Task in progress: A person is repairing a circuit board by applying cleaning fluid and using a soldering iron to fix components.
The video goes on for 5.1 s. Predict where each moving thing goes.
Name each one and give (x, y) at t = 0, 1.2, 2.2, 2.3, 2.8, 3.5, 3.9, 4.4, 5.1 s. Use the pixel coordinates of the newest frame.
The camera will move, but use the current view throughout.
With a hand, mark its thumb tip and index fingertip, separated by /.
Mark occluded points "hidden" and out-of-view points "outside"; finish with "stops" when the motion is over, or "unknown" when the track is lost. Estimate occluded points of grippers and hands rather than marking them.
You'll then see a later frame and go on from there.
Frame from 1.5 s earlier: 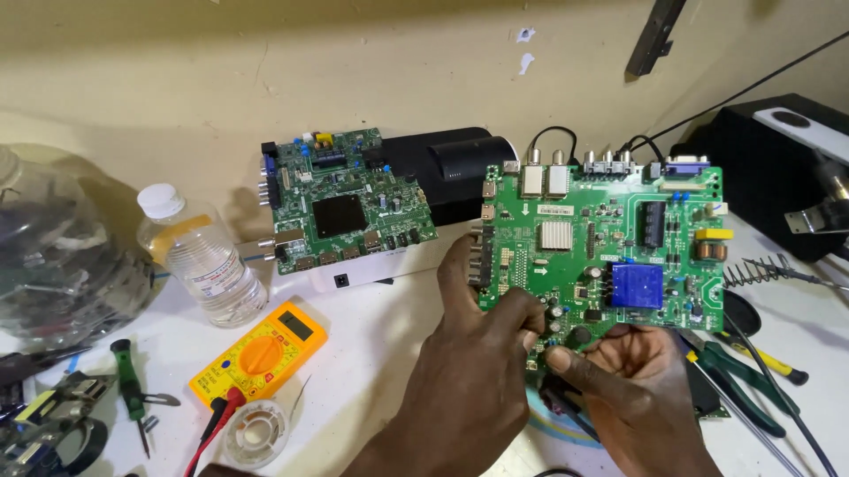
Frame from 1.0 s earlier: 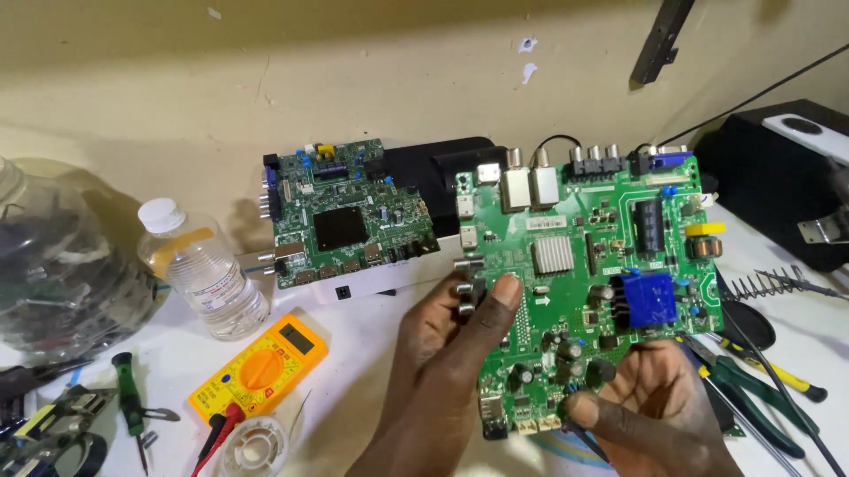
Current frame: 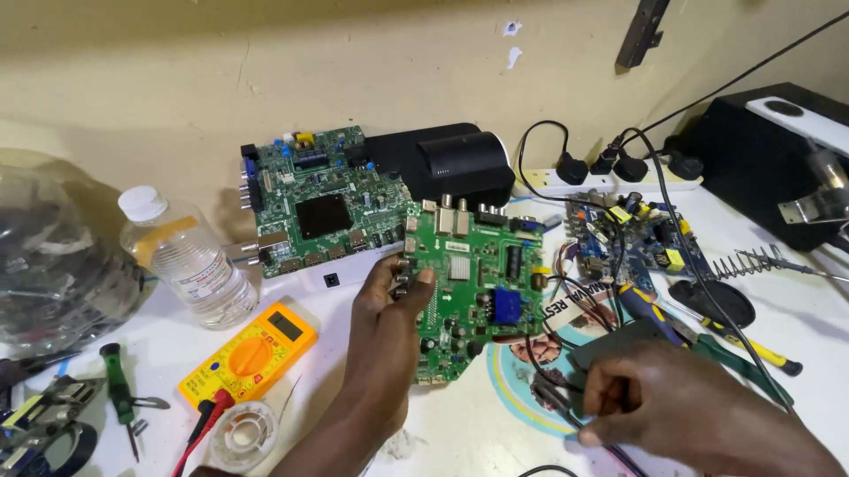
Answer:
green circuit board with blue transformer: (474, 285) (479, 348) (401, 361) (399, 365) (467, 336) stops
clear cleaning fluid bottle with white cap: (190, 262) (176, 257) (64, 212) (74, 224) (333, 361) (285, 401) (269, 400) (237, 384) (215, 257)
pink and black toothbrush: (590, 427) (586, 342) (463, 405) (465, 407) (550, 356) (575, 326) (574, 325) (567, 325) (528, 388)
left hand: (428, 271)/(401, 251) (191, 217)/(116, 223) (19, 126)/outside (52, 138)/(1, 72) (412, 419)/(405, 282) (368, 452)/(347, 392) (350, 459)/(353, 361) (320, 459)/(331, 347) (229, 224)/(165, 200)
right hand: (581, 439)/(590, 421) (563, 355)/(555, 334) (455, 418)/(458, 380) (457, 426)/(457, 384) (529, 362)/(522, 335) (564, 340)/(560, 319) (585, 342)/(563, 318) (565, 339)/(551, 319) (525, 392)/(522, 391)

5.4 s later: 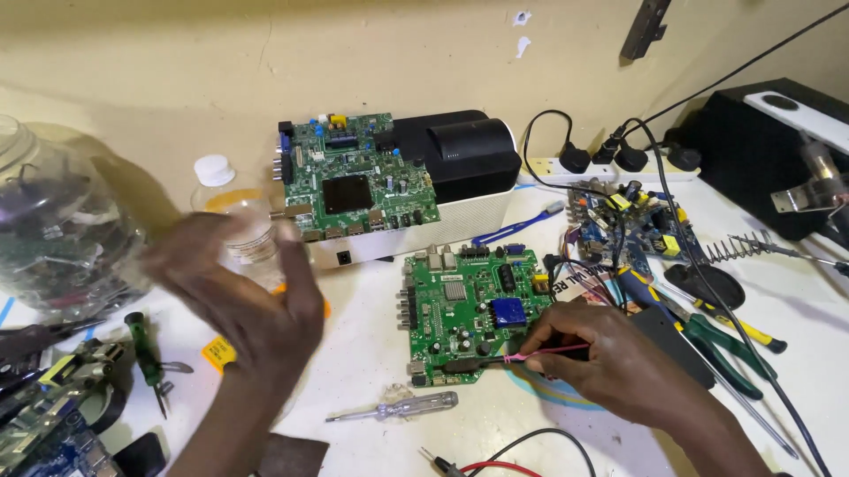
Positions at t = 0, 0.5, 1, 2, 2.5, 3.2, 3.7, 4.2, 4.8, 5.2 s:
pink and black toothbrush: (527, 356) (512, 363) (534, 353) (531, 357) (536, 359) (537, 361) (536, 358) (545, 357) (529, 387) (538, 412)
left hand: (275, 225)/(240, 229) (447, 345)/(459, 306) (456, 344)/(464, 303) (473, 337)/(461, 311) (476, 335)/(463, 310) stops
right hand: (528, 361)/(523, 359) (504, 366)/(509, 369) (527, 359)/(531, 361) (524, 362)/(530, 362) (531, 365)/(536, 364) (532, 369)/(537, 365) (533, 364)/(540, 363) (553, 363)/(554, 357) (531, 398)/(532, 392) (539, 424)/(533, 421)

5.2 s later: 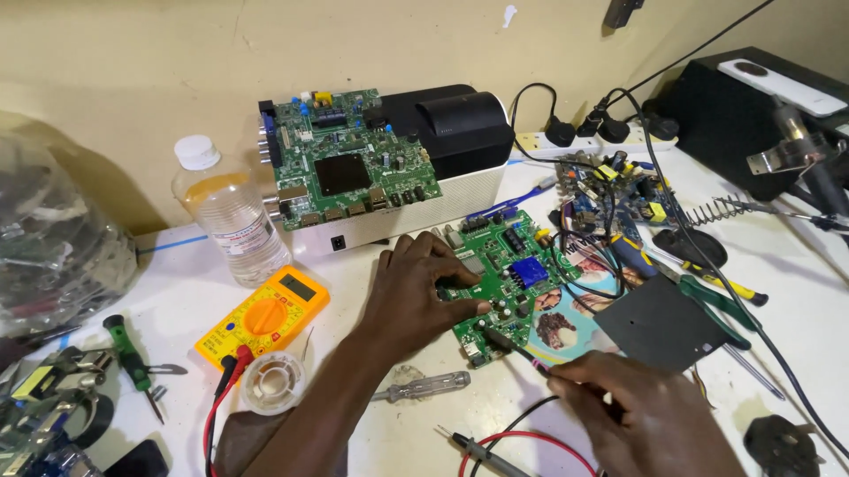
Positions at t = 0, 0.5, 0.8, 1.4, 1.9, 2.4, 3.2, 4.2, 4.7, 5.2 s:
pink and black toothbrush: (553, 375) (547, 384) (534, 375) (591, 348) (611, 354) stops
soldering iron with translucent handle and red light: (825, 223) (825, 223) (825, 223) (825, 223) (825, 223) (825, 223) (825, 223) outside (690, 358) (605, 388)
left hand: (491, 304)/(476, 286) (488, 303)/(474, 282) (488, 306)/(475, 283) (476, 309)/(476, 276) (470, 331)/(479, 279) (470, 332)/(476, 280) (476, 331)/(480, 280) (474, 329)/(479, 277) (461, 316)/(476, 278) (465, 316)/(478, 278)
right hand: (555, 386)/(547, 384) (547, 396)/(540, 397) (533, 388)/(531, 384) (591, 369)/(598, 358) (476, 335)/(472, 338) (472, 334)/(493, 341) (500, 326)/(503, 333) outside (695, 341)/(690, 338) (601, 406)/(573, 374)

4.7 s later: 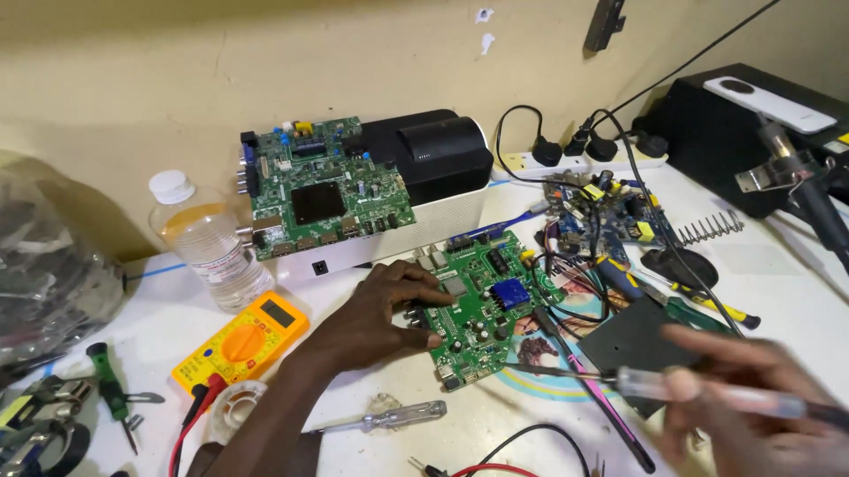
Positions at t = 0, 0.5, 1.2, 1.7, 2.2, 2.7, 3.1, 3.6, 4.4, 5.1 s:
green circuit board with blue transformer: (476, 301) (484, 299) (489, 300) (489, 301) (488, 301) (485, 299) (481, 298) (488, 306) (497, 233) (517, 245)
soldering iron with translucent handle and red light: (670, 388) (583, 423) (570, 437) (577, 425) (575, 431) (579, 424) (646, 364) (572, 275) (647, 255) (654, 258)
left hand: (440, 344)/(457, 304) (446, 343)/(460, 303) (451, 342)/(462, 303) (452, 341)/(463, 303) (451, 342)/(462, 302) (448, 338)/(462, 303) (448, 317)/(457, 302) (421, 265)/(394, 269) (398, 188)/(392, 159) (403, 204)/(403, 184)
right hand: (681, 368)/(678, 365) (587, 435)/(560, 401) (575, 476)/(558, 406) (580, 461)/(557, 405) (571, 464)/(553, 407) (599, 443)/(567, 402) (672, 370)/(640, 341) (539, 297)/(556, 245) (671, 256)/(635, 229) (640, 281)/(648, 233)

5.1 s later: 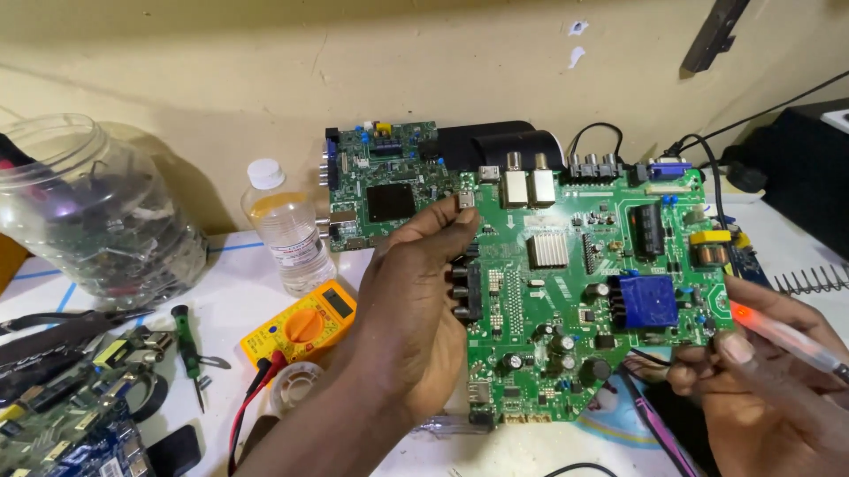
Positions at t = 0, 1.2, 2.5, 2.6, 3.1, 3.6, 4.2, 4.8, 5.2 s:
green circuit board with blue transformer: (586, 278) (592, 283) (606, 295) (596, 297) (551, 287) (564, 289) (575, 295) (554, 287) (568, 310)
soldering iron with translucent handle and red light: (746, 315) (744, 323) (738, 326) (729, 326) (690, 369) (631, 366) (643, 379) (754, 370) (661, 386)
left hand: (475, 224)/(475, 202) (477, 215)/(469, 191) (526, 209)/(505, 200) (517, 213)/(518, 203) (513, 245)/(510, 300) (546, 279)/(565, 293) (560, 284)/(575, 308) (493, 248)/(508, 226) (520, 261)/(531, 312)
right hand: (722, 337)/(735, 284) (723, 359)/(731, 284) (711, 352)/(728, 290) (699, 349)/(721, 292) (611, 424)/(661, 392) (598, 430)/(605, 407) (653, 437)/(612, 425) (649, 409)/(700, 403) (569, 422)/(623, 422)

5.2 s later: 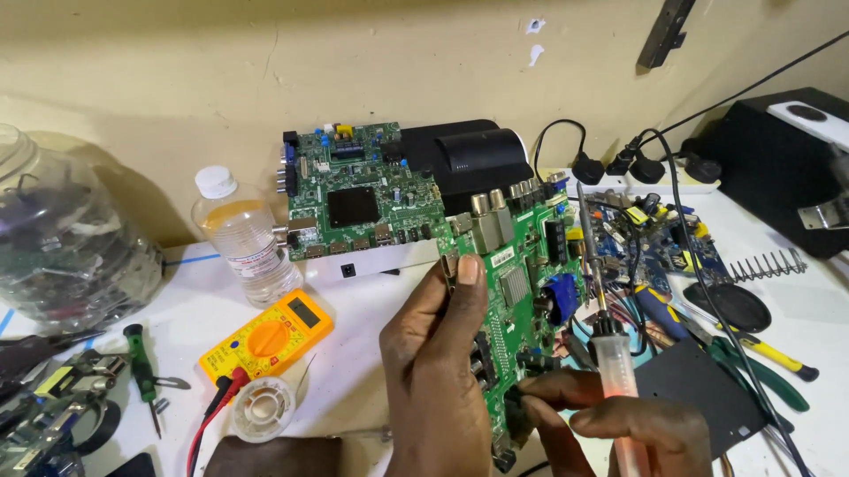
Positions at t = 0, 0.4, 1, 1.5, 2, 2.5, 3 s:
green circuit board with blue transformer: (523, 305) (536, 316) (540, 288) (527, 303) (527, 303) (495, 285) (501, 274)
soldering iron with translucent handle and red light: (617, 375) (628, 377) (790, 353) (616, 373) (603, 388) (709, 342) hidden
left hand: (474, 258)/(487, 309) (470, 265)/(484, 252) (459, 247)/(472, 235) (471, 254)/(493, 250) (456, 252)/(465, 238) (429, 233)/(439, 225) (412, 211)/(436, 213)
right hand: (532, 416)/(581, 413) (580, 421)/(581, 424) (614, 403)/(648, 400) (540, 407)/(582, 409) (533, 441)/(525, 426) (662, 373)/(650, 367) (612, 314)/(640, 269)

